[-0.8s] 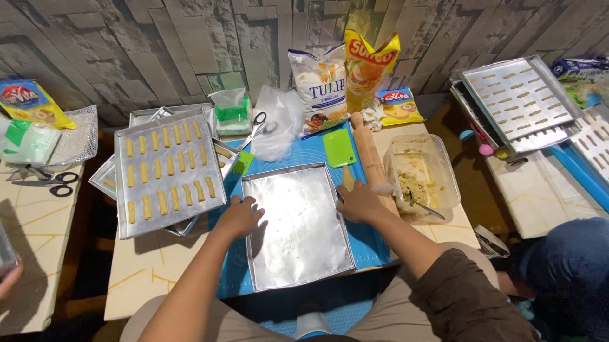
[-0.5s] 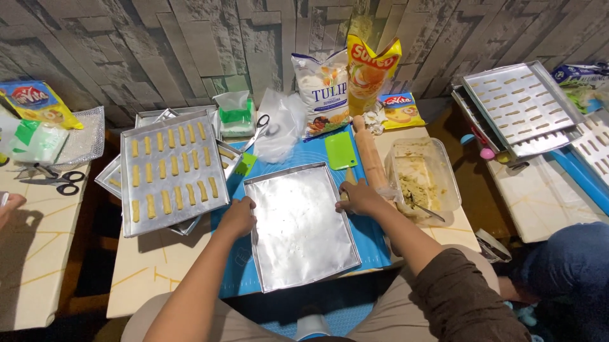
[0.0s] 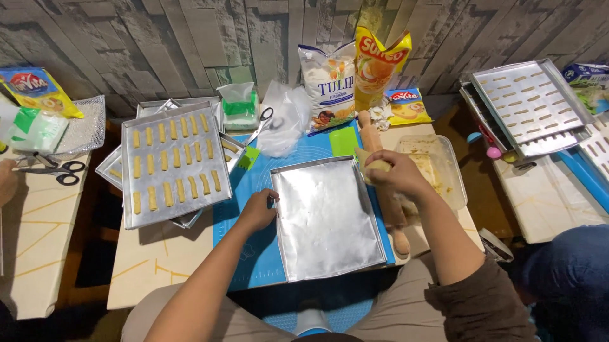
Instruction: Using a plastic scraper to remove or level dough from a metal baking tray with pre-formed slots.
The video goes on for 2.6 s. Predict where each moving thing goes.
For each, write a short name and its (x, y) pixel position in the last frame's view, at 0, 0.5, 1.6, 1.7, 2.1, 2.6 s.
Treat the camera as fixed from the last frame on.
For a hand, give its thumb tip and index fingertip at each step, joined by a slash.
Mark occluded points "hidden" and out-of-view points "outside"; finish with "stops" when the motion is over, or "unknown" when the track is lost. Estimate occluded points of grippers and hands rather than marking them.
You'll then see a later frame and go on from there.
dough-filled piping bag: (374, 167) (306, 201) (292, 194) (294, 194) (304, 203) (300, 192)
left hand: (277, 209)/(277, 197) (303, 181)/(312, 188) (281, 185)/(269, 188) (283, 185)/(273, 185) (309, 187)/(305, 188) (300, 179)/(304, 186)
right hand: (368, 172)/(366, 159) (307, 209)/(306, 183) (311, 205)/(321, 205) (313, 206)/(323, 206) (300, 225)/(317, 223) (296, 208)/(316, 211)

